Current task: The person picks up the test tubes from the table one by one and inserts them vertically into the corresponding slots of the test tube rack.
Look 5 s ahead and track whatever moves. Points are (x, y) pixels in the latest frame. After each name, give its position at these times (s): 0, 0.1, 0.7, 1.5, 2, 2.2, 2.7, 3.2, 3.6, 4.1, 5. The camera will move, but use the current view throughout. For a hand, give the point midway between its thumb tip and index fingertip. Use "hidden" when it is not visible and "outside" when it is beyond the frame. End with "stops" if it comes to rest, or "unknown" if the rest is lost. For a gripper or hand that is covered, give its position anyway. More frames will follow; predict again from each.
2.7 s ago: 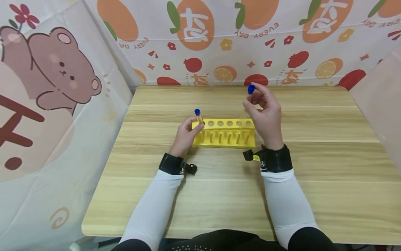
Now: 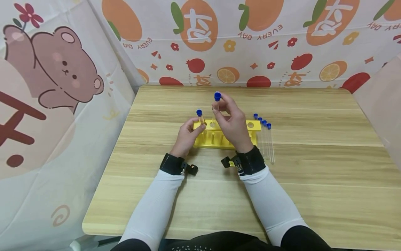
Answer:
clear test tube with blue cap: (216, 111) (215, 111) (214, 114) (213, 118) (214, 121) (214, 123) (214, 124) stops
right hand: (204, 101) (204, 101) (202, 104) (201, 109) (200, 112) (200, 113) (200, 114) (200, 116) (200, 117) (199, 117) (200, 121)

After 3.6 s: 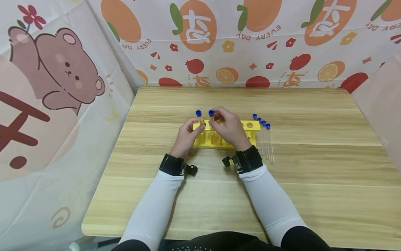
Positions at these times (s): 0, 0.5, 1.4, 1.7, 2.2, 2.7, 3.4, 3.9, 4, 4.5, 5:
right hand: (199, 117) (198, 117) (200, 121) (200, 121) (199, 122) (199, 123) (199, 123) (212, 120) (217, 118) (244, 108) (264, 110)

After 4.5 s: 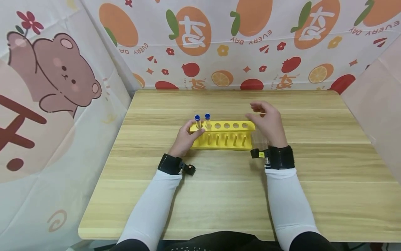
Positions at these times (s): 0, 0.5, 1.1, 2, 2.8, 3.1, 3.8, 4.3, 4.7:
right hand: (238, 109) (258, 110) (258, 120) (255, 127) stops

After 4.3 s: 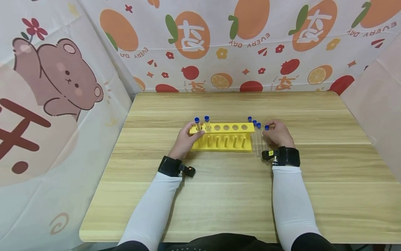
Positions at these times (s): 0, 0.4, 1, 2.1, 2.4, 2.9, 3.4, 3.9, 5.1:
clear test tube with blue cap: (269, 144) (269, 144) (269, 142) (269, 138) (269, 138) (268, 135) (267, 132) (267, 128) (267, 127)
right hand: (255, 130) (255, 129) (256, 126) (259, 119) (259, 118) (258, 115) (257, 113) stops

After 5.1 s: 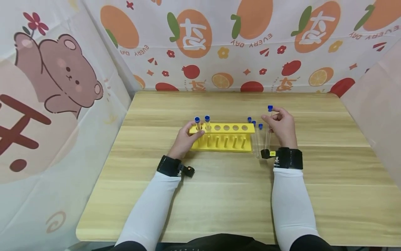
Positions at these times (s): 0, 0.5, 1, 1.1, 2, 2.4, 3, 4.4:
clear test tube with blue cap: (268, 128) (268, 128) (268, 127) (268, 127) (265, 120) (261, 117) (251, 112) (247, 112)
right hand: (257, 111) (257, 110) (258, 109) (259, 108) (256, 104) (251, 99) (241, 95) (234, 98)

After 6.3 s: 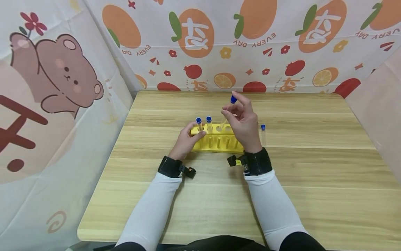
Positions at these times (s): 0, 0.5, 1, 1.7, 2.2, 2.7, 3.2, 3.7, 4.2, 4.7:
clear test tube with blue cap: (226, 115) (225, 116) (224, 119) (222, 119) (222, 122) (221, 125) (221, 126) (220, 127) (220, 129) (219, 131)
right hand: (217, 102) (215, 104) (213, 105) (211, 106) (211, 109) (209, 113) (208, 115) (207, 117) (207, 119) (206, 122)

